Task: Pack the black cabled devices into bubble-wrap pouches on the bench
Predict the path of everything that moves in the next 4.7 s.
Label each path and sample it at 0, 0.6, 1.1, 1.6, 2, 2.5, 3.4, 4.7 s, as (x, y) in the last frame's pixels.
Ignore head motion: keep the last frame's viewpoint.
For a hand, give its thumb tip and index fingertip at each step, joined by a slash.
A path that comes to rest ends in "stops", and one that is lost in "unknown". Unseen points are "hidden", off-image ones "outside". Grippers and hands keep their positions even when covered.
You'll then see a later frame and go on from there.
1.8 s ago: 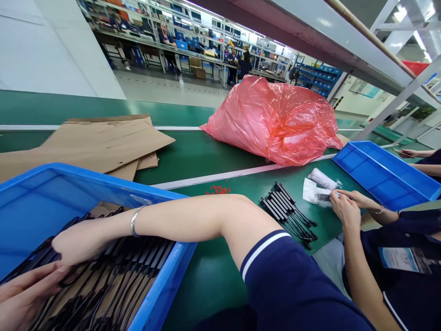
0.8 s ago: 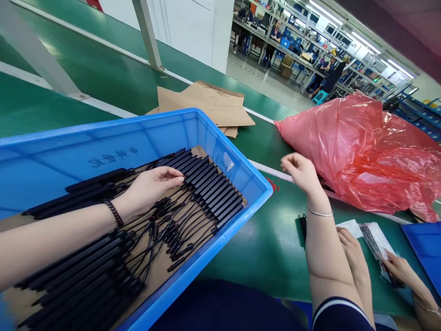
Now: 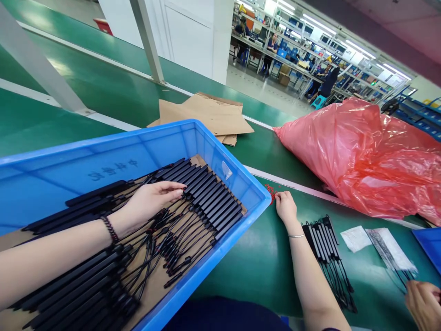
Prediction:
left hand: (188, 193)/(185, 189) (187, 194)/(186, 189) (190, 197)/(187, 190) (159, 206)/(163, 200) (141, 209)/(149, 207) (138, 204)/(140, 201) (167, 181)/(162, 177) (151, 192)/(146, 189)
right hand: (277, 197)/(275, 197) (287, 197)/(287, 196) (290, 199)/(291, 200) (258, 168)/(259, 165) (159, 172)/(155, 176) (177, 173)/(174, 176) (167, 172)/(166, 174) (168, 177)/(170, 177)

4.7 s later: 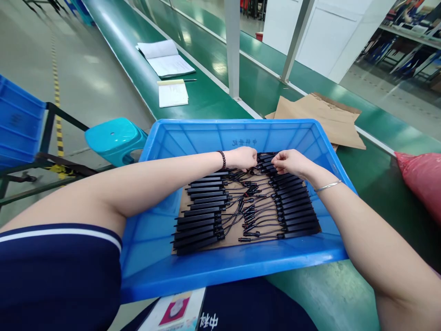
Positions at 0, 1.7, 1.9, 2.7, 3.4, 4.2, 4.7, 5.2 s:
left hand: (257, 169)/(256, 166) (271, 165)/(272, 158) (272, 164)/(272, 160) (269, 163)/(271, 162) unknown

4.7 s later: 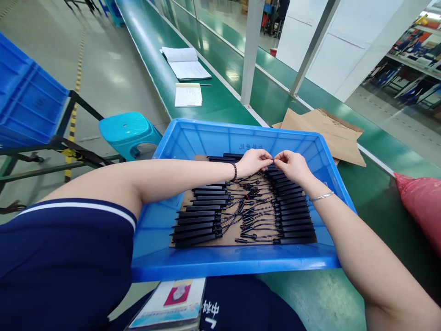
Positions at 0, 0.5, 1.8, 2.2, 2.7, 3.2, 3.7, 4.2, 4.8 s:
left hand: (272, 162)/(272, 162) (272, 166)/(275, 164) (243, 177)/(246, 177) (242, 170)/(247, 171) (267, 169)/(266, 167) (267, 169)/(267, 167) (265, 173)/(267, 172) (264, 169)/(262, 167) (246, 167)/(244, 169)
right hand: (276, 161)/(275, 162) (276, 165)/(275, 167) (276, 174)/(275, 176) (276, 175)/(275, 177) (278, 163)/(276, 161) (269, 167)/(269, 167) (269, 172)/(268, 173) (287, 154)/(286, 157) (286, 157)/(285, 158)

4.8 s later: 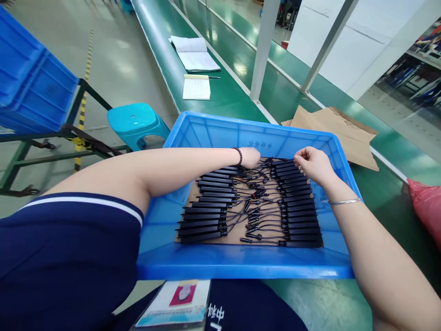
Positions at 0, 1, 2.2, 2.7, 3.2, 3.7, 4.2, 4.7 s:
left hand: (254, 166)/(251, 168) (262, 155)/(264, 155) (289, 158)/(291, 152) unknown
right hand: (296, 158)/(296, 159) (409, 262)/(404, 262) (358, 189)/(354, 192) unknown

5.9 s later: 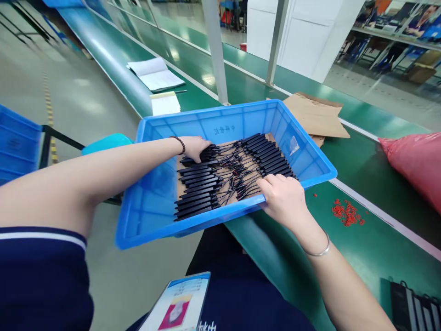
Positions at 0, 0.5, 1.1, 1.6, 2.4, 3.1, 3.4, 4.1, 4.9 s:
blue plastic crate: (224, 170) (230, 169) (233, 170) (236, 170) (228, 172) (191, 205) stops
bunch of black cabled devices: (205, 153) (202, 155) (197, 157) (193, 152) (196, 128) hidden hidden hidden outside
left hand: (201, 163)/(213, 148) (194, 164)/(208, 149) (185, 167)/(203, 149) (184, 152)/(201, 140) (186, 120)/(198, 118) outside unknown
right hand: (262, 194)/(264, 192) (258, 193)/(261, 191) (257, 193)/(260, 192) (254, 193)/(259, 190) (252, 194)/(258, 185) (345, 215)/(377, 174) (414, 287)/outside outside (371, 303)/(362, 287)

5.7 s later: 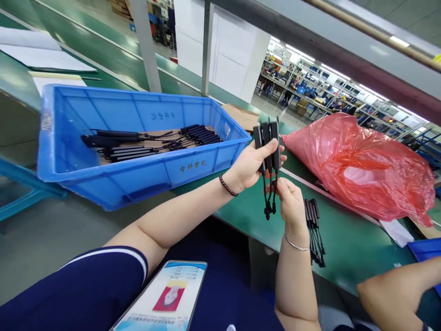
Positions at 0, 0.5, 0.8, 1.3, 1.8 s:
bunch of black cabled devices: (267, 149) (264, 142) (260, 143) (257, 142) (267, 173)
left hand: (281, 138)/(278, 144) (278, 130)/(276, 137) (272, 132)/(269, 138) (270, 137)/(267, 142) (274, 167)/(274, 171)
right hand: (277, 181)/(269, 190) (267, 194)/(261, 201) (265, 197)/(257, 204) (272, 207)/(268, 203) unknown

